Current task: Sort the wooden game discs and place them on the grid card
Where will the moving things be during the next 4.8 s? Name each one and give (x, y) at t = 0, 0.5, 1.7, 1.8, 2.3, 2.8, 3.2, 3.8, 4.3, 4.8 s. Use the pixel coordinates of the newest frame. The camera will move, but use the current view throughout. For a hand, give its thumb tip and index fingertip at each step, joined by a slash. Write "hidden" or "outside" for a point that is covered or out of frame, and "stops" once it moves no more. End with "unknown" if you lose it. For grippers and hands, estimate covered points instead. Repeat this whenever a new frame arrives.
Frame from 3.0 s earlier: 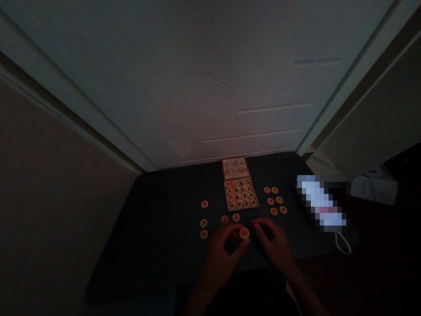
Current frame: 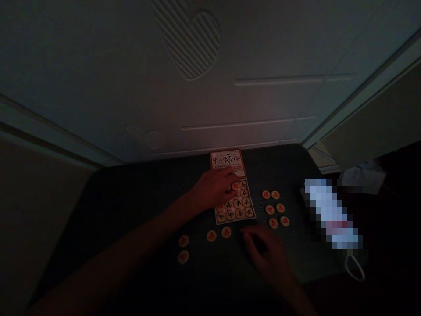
round wooden game disc: (184, 256) (184, 256) (184, 256) (184, 256) (186, 258) (216, 269) (221, 265) stops
left hand: (235, 191)/(240, 183) (235, 190)/(239, 184) (168, 241)/(172, 233) (175, 253)/(174, 246) (186, 266)/(185, 262) (215, 277)/(217, 272) (219, 277)/(221, 272) (219, 272)/(222, 266) (217, 263)/(222, 256) (220, 268)/(223, 258)
right hand: (246, 236)/(241, 235) (247, 236)/(241, 233) (247, 236)/(243, 232) (246, 236)/(243, 232) (247, 235)/(244, 229) (229, 266)/(227, 252) (224, 269)/(225, 262) (229, 267)/(226, 265) (222, 276)/(220, 265) (222, 275)/(219, 265)

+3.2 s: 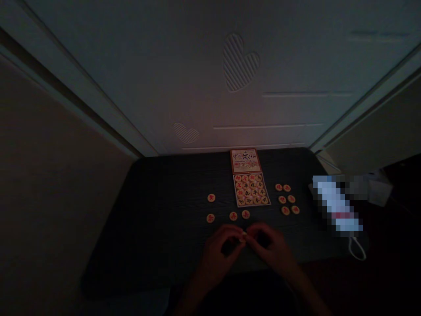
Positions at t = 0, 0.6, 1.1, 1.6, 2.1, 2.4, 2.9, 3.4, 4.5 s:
round wooden game disc: (243, 235) (242, 236) (242, 236) (242, 235) (243, 236) (246, 232) (252, 206) (243, 201) (241, 201)
left hand: (242, 243)/(244, 239) (243, 238)/(244, 236) (240, 233)/(244, 230) (243, 236)/(245, 230) (240, 233)/(242, 233) stops
right hand: (246, 238)/(246, 235) (250, 237)/(247, 237) (244, 243)/(242, 235) (245, 242)/(242, 235) (245, 245)/(241, 233) (247, 240)/(244, 227) (254, 215)/(250, 201) (245, 209)/(242, 197) (247, 210)/(244, 205)

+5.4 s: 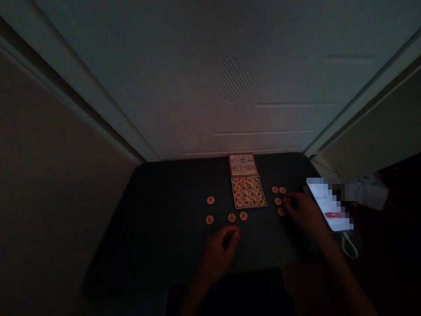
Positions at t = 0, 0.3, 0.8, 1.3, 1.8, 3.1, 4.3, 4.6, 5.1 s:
round wooden game disc: (287, 201) (289, 202) (252, 229) (242, 234) (244, 232) (244, 235) (243, 235) (243, 236) (248, 219)
left hand: (238, 234)/(240, 234) (238, 235)/(240, 234) (239, 234)/(242, 233) (241, 235)/(243, 234) (240, 237)/(244, 231) (244, 242)/(247, 230) (241, 236)/(242, 234) (242, 234)/(243, 233) (248, 223)/(247, 219)
right hand: (286, 201)/(285, 199) (288, 199)/(289, 198) (255, 236)/(253, 228) (246, 245)/(243, 238) (246, 238)/(245, 234) (249, 234)/(247, 235) (245, 242)/(243, 233) (245, 243)/(242, 234) (260, 236)/(256, 225)

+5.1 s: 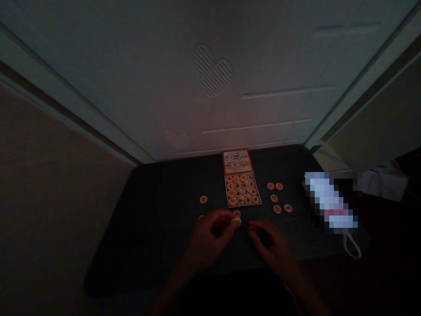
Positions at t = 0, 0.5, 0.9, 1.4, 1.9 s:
round wooden game disc: (236, 220) (254, 178) (252, 169) (251, 175) (250, 175)
left hand: (237, 225)/(236, 220) (257, 182)/(258, 179) (256, 171)/(254, 169) (252, 176)/(251, 175) (253, 175)/(253, 175)
right hand: (252, 236)/(248, 225) (265, 226)/(260, 223) stops

